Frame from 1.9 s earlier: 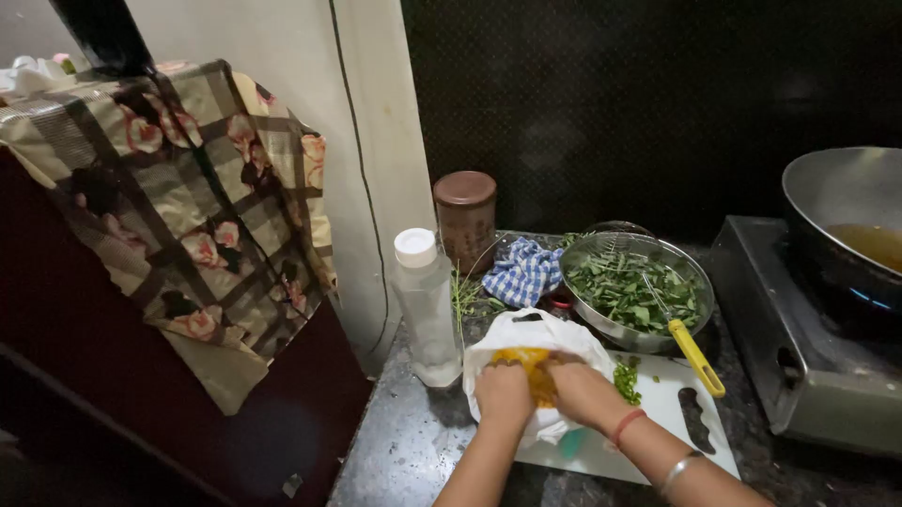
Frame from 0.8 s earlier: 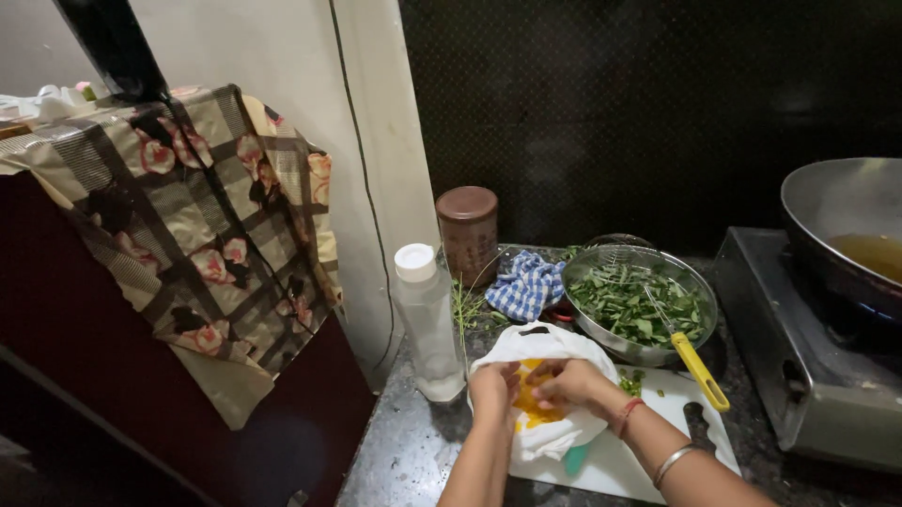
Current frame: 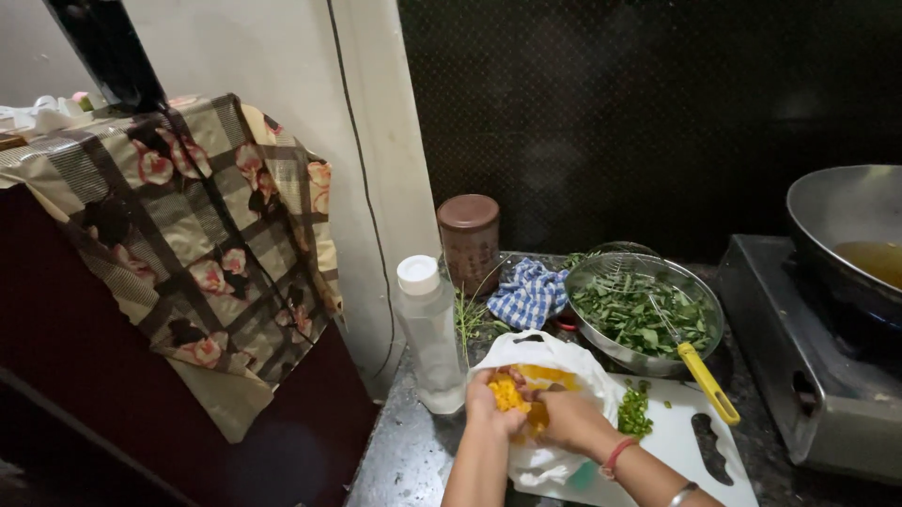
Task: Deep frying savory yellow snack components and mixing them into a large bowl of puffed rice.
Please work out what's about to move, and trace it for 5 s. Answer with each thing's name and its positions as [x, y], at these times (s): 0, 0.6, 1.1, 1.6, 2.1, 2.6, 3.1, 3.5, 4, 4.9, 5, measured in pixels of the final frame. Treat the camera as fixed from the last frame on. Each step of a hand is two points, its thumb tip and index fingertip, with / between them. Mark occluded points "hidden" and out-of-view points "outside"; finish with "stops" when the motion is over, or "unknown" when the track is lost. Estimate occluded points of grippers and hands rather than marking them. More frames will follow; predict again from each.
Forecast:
handful of yellow corn flakes: [507, 394] [496, 403] [493, 404] [493, 396] [519, 388] [528, 385] [533, 395] [529, 399] [535, 395] [526, 404] [526, 403]
left hand: [495, 365]/[505, 367] [483, 374]/[498, 374] [480, 377]/[489, 377] [479, 371]/[489, 367] [486, 361]/[498, 362] [483, 373]/[496, 359] [484, 387]/[500, 363] [478, 392]/[493, 363] [484, 388]/[504, 360] [494, 381]/[511, 357] [493, 379]/[511, 355]
right hand: [542, 438]/[528, 395] [515, 426]/[503, 386] [494, 442]/[487, 415] [506, 425]/[495, 404] [541, 365]/[519, 372] [555, 361]/[530, 360] [575, 369]/[554, 359] [573, 372]/[550, 362] [573, 368]/[546, 352] [554, 367]/[510, 353] [559, 363]/[517, 346]

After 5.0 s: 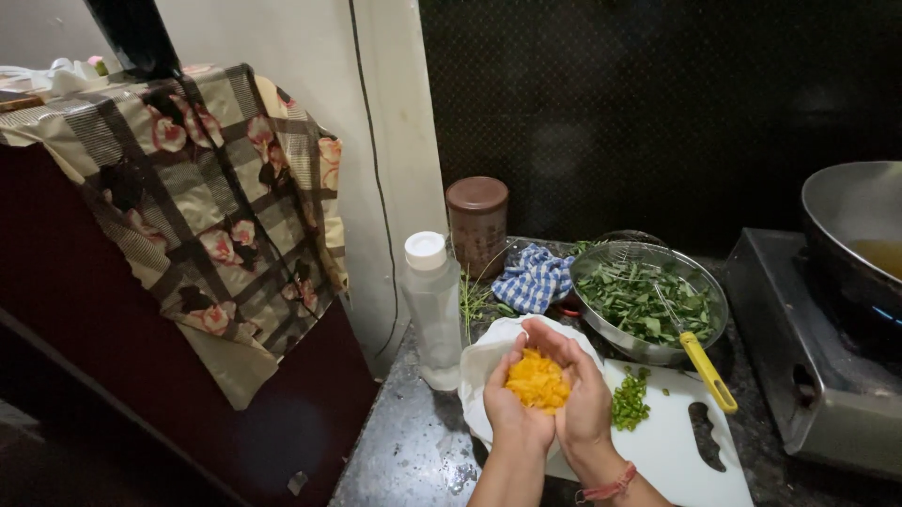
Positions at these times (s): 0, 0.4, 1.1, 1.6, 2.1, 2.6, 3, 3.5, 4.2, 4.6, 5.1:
handful of yellow corn flakes: [537, 380] [545, 372] [552, 370] [549, 366] [542, 364] [608, 353] [844, 308] outside hidden hidden hidden
left hand: [505, 358]/[523, 335] [517, 340]/[533, 320] [474, 345]/[507, 312] [492, 343]/[514, 319] [510, 339]/[524, 316] [593, 334]/[590, 311] [772, 285]/[768, 262] outside outside outside outside
right hand: [573, 342]/[531, 325] [586, 344]/[552, 321] [578, 347]/[543, 321] [579, 334]/[541, 311] [601, 328]/[565, 304] [621, 338]/[588, 309] [785, 286]/[741, 266] outside outside outside outside

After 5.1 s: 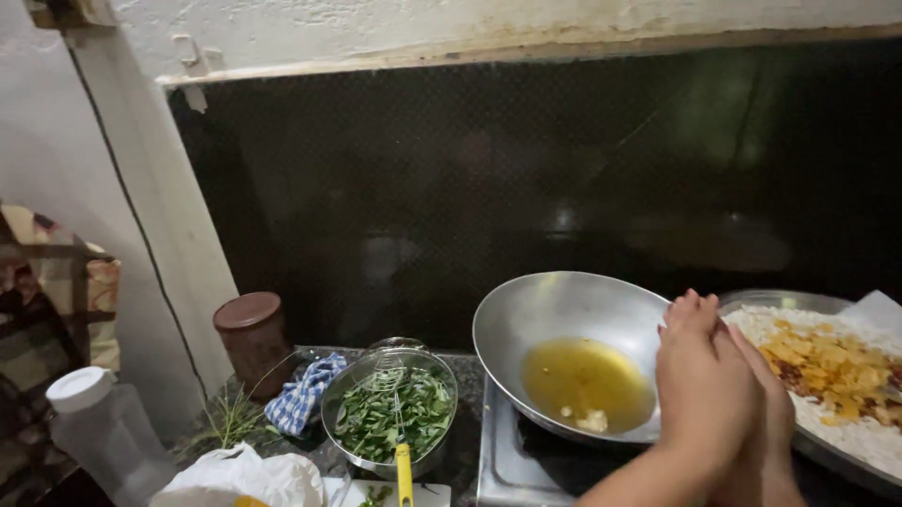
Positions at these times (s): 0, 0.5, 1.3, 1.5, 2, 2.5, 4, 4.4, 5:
wire skimmer with yellow handle: [400, 428] [400, 428] [400, 428] [400, 428] [400, 428] [400, 428] [670, 350] [661, 373] [678, 385]
left hand: [717, 330]/[713, 301] [691, 329]/[694, 310] [603, 287]/[602, 256] [593, 291]/[603, 257] [590, 276]/[593, 279] [472, 287]/[480, 254] [476, 324]/[482, 311] [509, 331]/[503, 319] [511, 347]/[507, 325]
right hand: [738, 331]/[689, 314] [724, 331]/[681, 317] [624, 298]/[612, 286] [624, 300]/[619, 296] [613, 291]/[611, 288] [480, 393]/[481, 378] [741, 404]/[725, 391] [751, 423]/[733, 418] [786, 442]/[768, 436]

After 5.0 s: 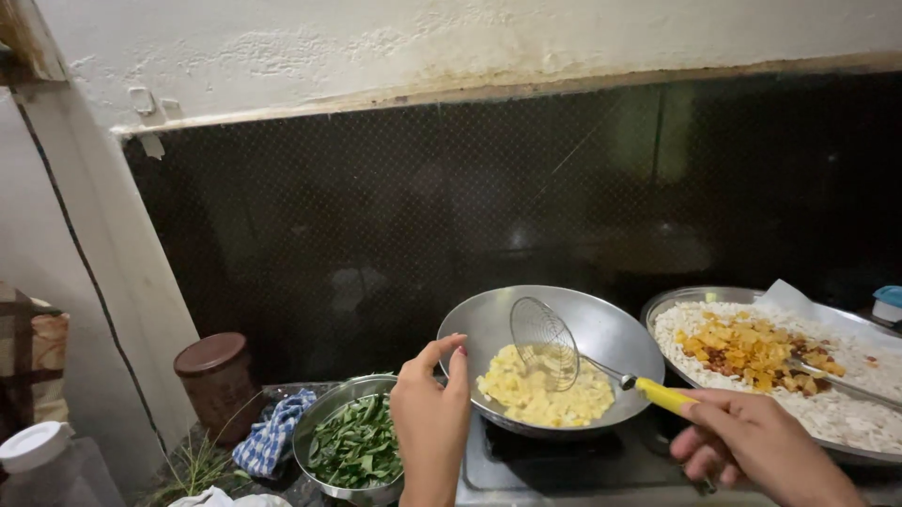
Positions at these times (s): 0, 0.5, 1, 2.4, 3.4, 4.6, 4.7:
wire skimmer with yellow handle: [609, 372] [610, 365] [624, 378] [632, 378] [640, 369] [669, 350] [672, 348]
right hand: [694, 407]/[684, 405] [672, 402]/[679, 392] [697, 427]/[696, 406] [701, 431]/[709, 413] [705, 422]/[712, 402] [737, 407]/[736, 383] [738, 405]/[736, 380]

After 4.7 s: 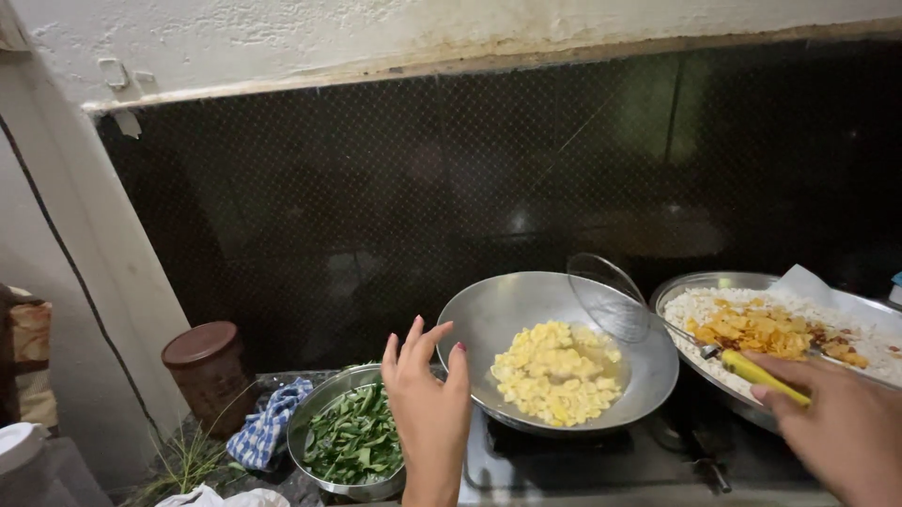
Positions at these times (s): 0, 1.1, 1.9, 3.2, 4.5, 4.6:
handful of yellow corn flakes: [557, 372] [527, 369] [543, 378] [527, 354] [507, 381] [500, 378]
wire skimmer with yellow handle: [685, 337] [607, 389] [661, 377] [613, 365] [611, 403] [600, 400]
right hand: [754, 397]/[752, 370] [697, 413]/[693, 423] [746, 424]/[749, 405] [698, 400]/[690, 401] [695, 426]/[692, 423] [684, 424]/[686, 426]

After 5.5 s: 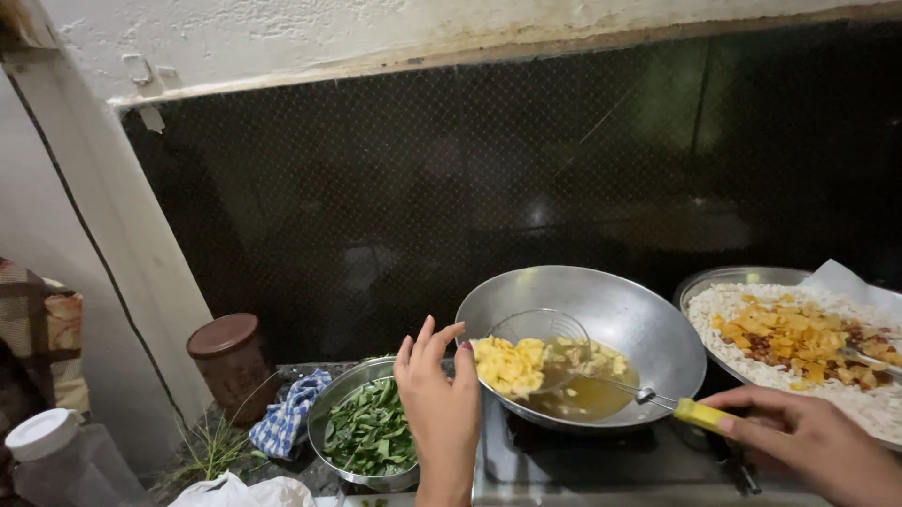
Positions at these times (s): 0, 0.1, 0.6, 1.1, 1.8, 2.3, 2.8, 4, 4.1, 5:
handful of yellow corn flakes: [510, 363] [505, 361] [537, 345] [567, 360] [510, 367] [504, 364] [522, 327] [613, 329] [599, 342] [501, 332]
wire skimmer with yellow handle: [624, 387] [617, 389] [642, 375] [674, 366] [612, 400] [608, 401] [630, 376] [693, 352] [682, 360] [582, 356]
left hand: [462, 348]/[457, 326] [462, 345]/[457, 326] [460, 351]/[453, 326] [458, 352]/[453, 327] [459, 355]/[455, 337] [457, 353]/[452, 336] [460, 353]/[453, 336] [466, 358]/[466, 354] [466, 360]/[465, 351] [462, 357]/[459, 352]
right hand: [719, 423]/[714, 413] [714, 419]/[713, 418] [745, 416]/[740, 409] [759, 413]/[754, 385] [717, 452]/[710, 434] [711, 445]/[707, 435] [733, 429]/[731, 420] [770, 401]/[758, 375] [769, 413]/[752, 387] [673, 412]/[664, 393]

